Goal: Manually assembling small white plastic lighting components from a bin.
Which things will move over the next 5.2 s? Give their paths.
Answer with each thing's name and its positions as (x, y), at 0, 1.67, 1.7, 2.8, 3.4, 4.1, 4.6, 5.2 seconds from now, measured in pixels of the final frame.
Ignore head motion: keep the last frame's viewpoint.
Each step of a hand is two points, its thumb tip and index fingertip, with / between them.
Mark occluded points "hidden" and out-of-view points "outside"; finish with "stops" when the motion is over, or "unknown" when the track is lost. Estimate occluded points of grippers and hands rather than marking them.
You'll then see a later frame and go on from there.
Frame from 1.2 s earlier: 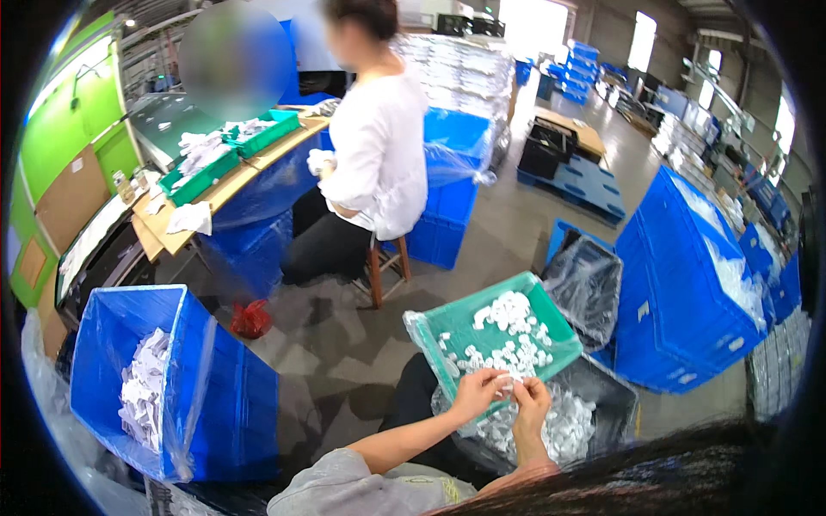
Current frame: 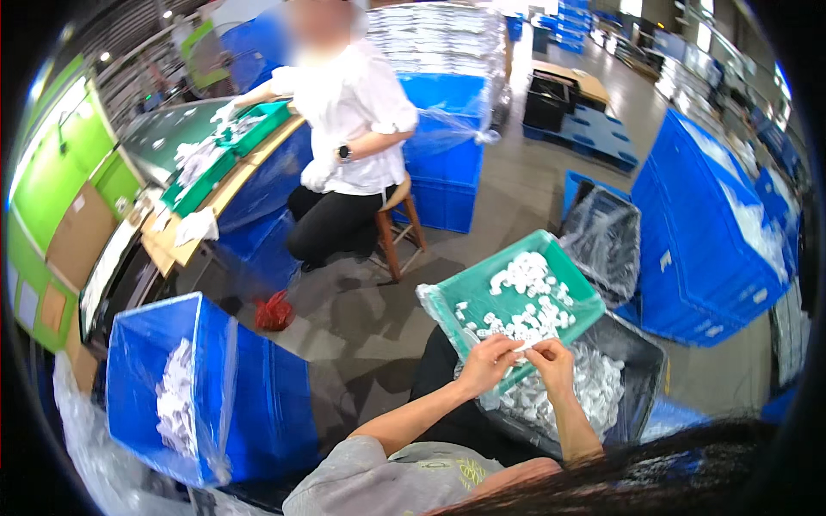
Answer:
white plastic switch housing: hidden hidden hidden (508, 339) (472, 339) (485, 333) (511, 341) (513, 338)
left hand: (515, 354)/(521, 343) (475, 316)/(477, 308) (474, 316)/(476, 308) (499, 338)/(504, 331) (461, 338)/(463, 335) (484, 333)/(487, 329) (510, 340)/(512, 335) (505, 344)/(508, 335)
right hand: (528, 353)/(531, 347) (522, 341)/(520, 333) (511, 338)/(509, 329) (527, 346)/(529, 341) (493, 321)/(497, 314) (532, 324)/(527, 322) (532, 344)/(533, 336) (517, 344)/(522, 337)

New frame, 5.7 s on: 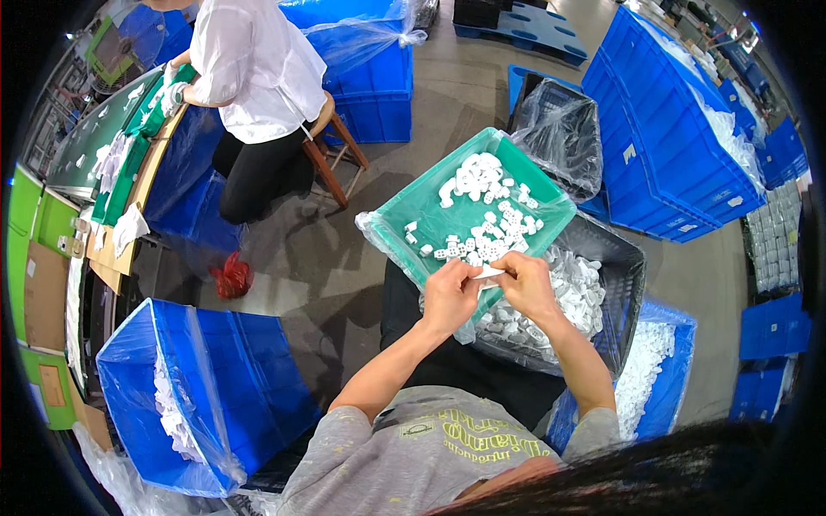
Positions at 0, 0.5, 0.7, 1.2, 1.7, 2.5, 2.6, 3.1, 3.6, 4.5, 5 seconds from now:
small white plastic insert: hidden hidden hidden (423, 227) (482, 263) (522, 255) (517, 255) (522, 260) (509, 258) (508, 269) (509, 271)
white plastic switch housing: hidden hidden hidden hidden hidden hidden hidden (472, 258) (472, 258) (486, 265) (487, 269)
left hand: (476, 279)/(478, 271) (484, 275)/(485, 265) (468, 270)/(470, 263) (421, 259)/(420, 249) (472, 269)/(475, 257) (465, 260)/(464, 251) (467, 271)/(469, 261) (466, 265)/(473, 248) (463, 259)/(465, 249) (477, 271)/(480, 249) (471, 265)/(475, 257)
right hand: (497, 275)/(497, 266) (553, 287)/(548, 279) (484, 250)/(480, 241) (435, 232)/(429, 224) (494, 274)/(490, 254) (523, 260)/(516, 246) (521, 263)/(515, 248) (520, 265)/(519, 254) (508, 265)/(507, 251) (507, 273)/(505, 263) (512, 275)/(513, 264)

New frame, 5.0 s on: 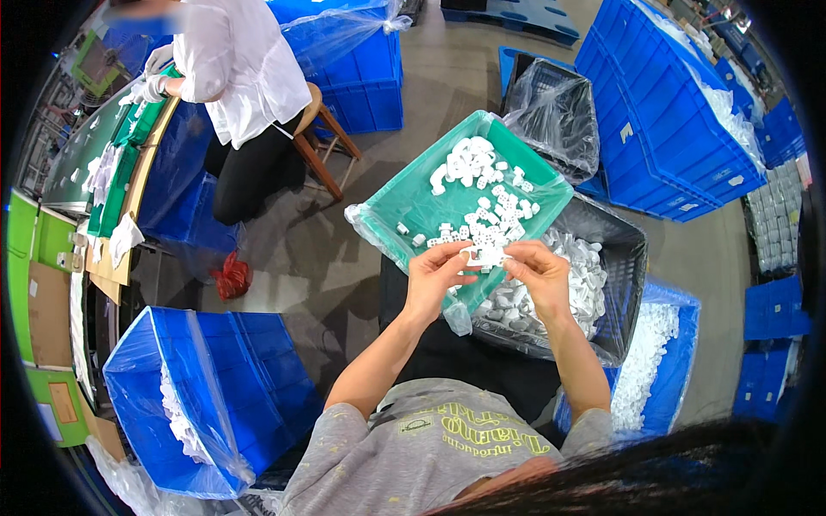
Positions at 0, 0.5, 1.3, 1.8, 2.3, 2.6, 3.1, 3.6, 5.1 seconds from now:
small white plastic insert: (505, 259) (487, 256) hidden hidden hidden hidden hidden hidden hidden
white plastic switch housing: hidden hidden hidden hidden hidden (465, 252) (456, 250) (447, 242) (470, 249)
left hand: (464, 255)/(469, 245) (471, 260)/(474, 247) (471, 267)/(472, 262) (440, 237)/(441, 231) (429, 244)/(431, 238) (450, 258)/(448, 243) (460, 256)/(461, 242) (450, 248)/(452, 234) (466, 256)/(466, 243)
right hand: (507, 263)/(508, 251) (488, 257)/(494, 254) (494, 264)/(497, 259) (547, 284)/(542, 273) (460, 269)/(460, 261) (467, 244)/(469, 238) (482, 249)/(489, 241) (493, 247)/(495, 242) (493, 248)/(494, 238)

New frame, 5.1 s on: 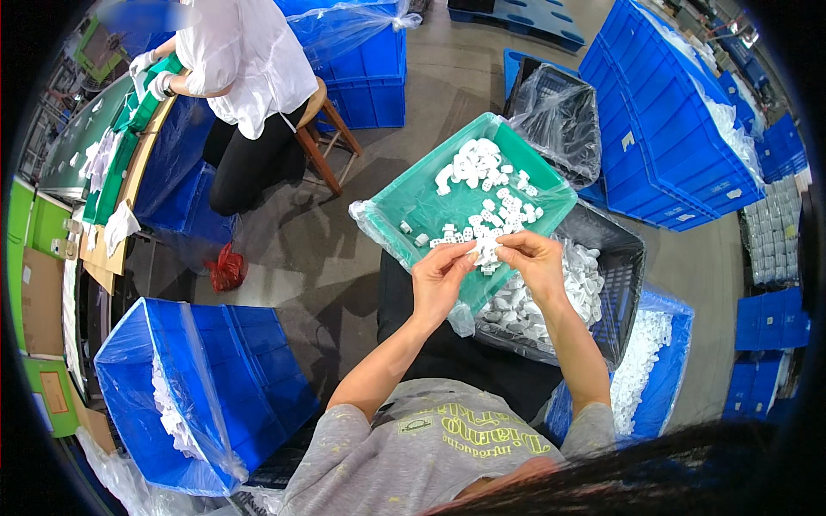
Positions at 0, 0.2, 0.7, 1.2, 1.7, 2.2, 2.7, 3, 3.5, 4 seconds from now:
white plastic switch housing: (476, 250) (481, 251) (486, 263) (497, 266) hidden hidden hidden hidden hidden hidden
white plastic switch housing: hidden hidden hidden hidden hidden hidden (478, 173) (460, 224) (468, 232) (424, 234)
left hand: (472, 257)/(472, 244) (474, 259)/(476, 246) (480, 270)/(483, 258) (480, 269)/(488, 261) (438, 240)/(438, 232) (429, 247)/(431, 241) (439, 244)/(441, 236) (450, 236)/(445, 216) (465, 255)/(458, 226) (413, 239)/(415, 224)
right hand: (498, 250)/(500, 240) (495, 250)/(497, 245) (491, 268)/(493, 261) (504, 271)/(507, 263) (485, 283)/(479, 271) (477, 251)/(474, 238) (475, 176)/(482, 175) (474, 228)/(473, 222) (473, 237)/(471, 231) (471, 228)/(469, 220)

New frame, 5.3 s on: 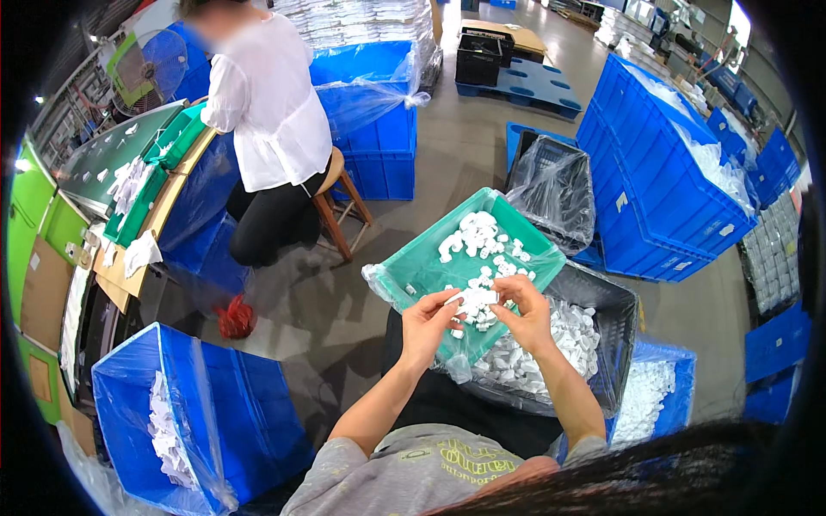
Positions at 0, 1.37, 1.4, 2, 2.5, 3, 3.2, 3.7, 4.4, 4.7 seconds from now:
white plastic switch housing: (462, 299) (474, 309) (473, 309) (478, 317) (483, 315) (524, 332) hidden hidden hidden hidden
left hand: (455, 303)/(458, 291) (468, 317)/(471, 301) (468, 317)/(472, 301) (470, 327)/(473, 314) (469, 319)/(477, 312) (491, 336)/(498, 328) (467, 312)/(468, 304) (451, 314)/(450, 311) (453, 313)/(450, 311) (453, 307)/(449, 305)
right hand: (492, 308)/(493, 286) (486, 310)/(489, 307) (484, 310)/(487, 307) (484, 321)/(483, 311) (491, 319)/(493, 315) (526, 335)/(529, 334) (550, 346)/(550, 339) (476, 229)/(485, 216) (463, 289)/(458, 271) (468, 288)/(468, 277)

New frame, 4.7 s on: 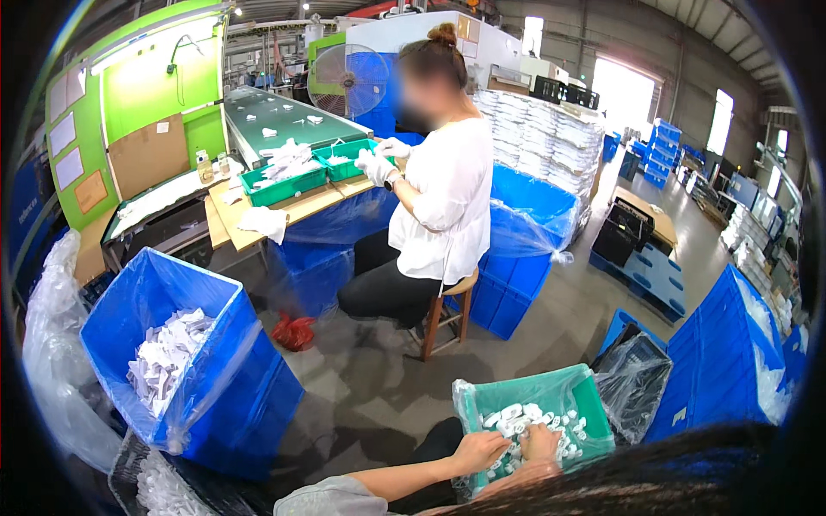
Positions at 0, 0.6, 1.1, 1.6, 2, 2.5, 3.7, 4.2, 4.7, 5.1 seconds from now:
white plastic switch housing: hidden hidden hidden hidden (529, 424) (530, 442) (487, 433) (493, 440) (514, 454) (521, 460)
left hand: (506, 446)/(504, 443) (506, 444)/(505, 441) (508, 445)/(508, 442) (508, 444)/(509, 440) (507, 449)/(508, 445) (510, 435)/(519, 418) (480, 431)/(484, 426) (484, 438)/(490, 431) (510, 453)/(514, 447) (514, 459)/(518, 451)
right hand: (521, 439)/(527, 430) (527, 432)/(531, 426) (506, 434)/(510, 419) (505, 432)/(511, 418) (525, 429)/(532, 419) (544, 439)/(531, 431) (527, 448)/(531, 439) (517, 449)/(520, 446) (532, 469)/(531, 461) (536, 470)/(538, 466)

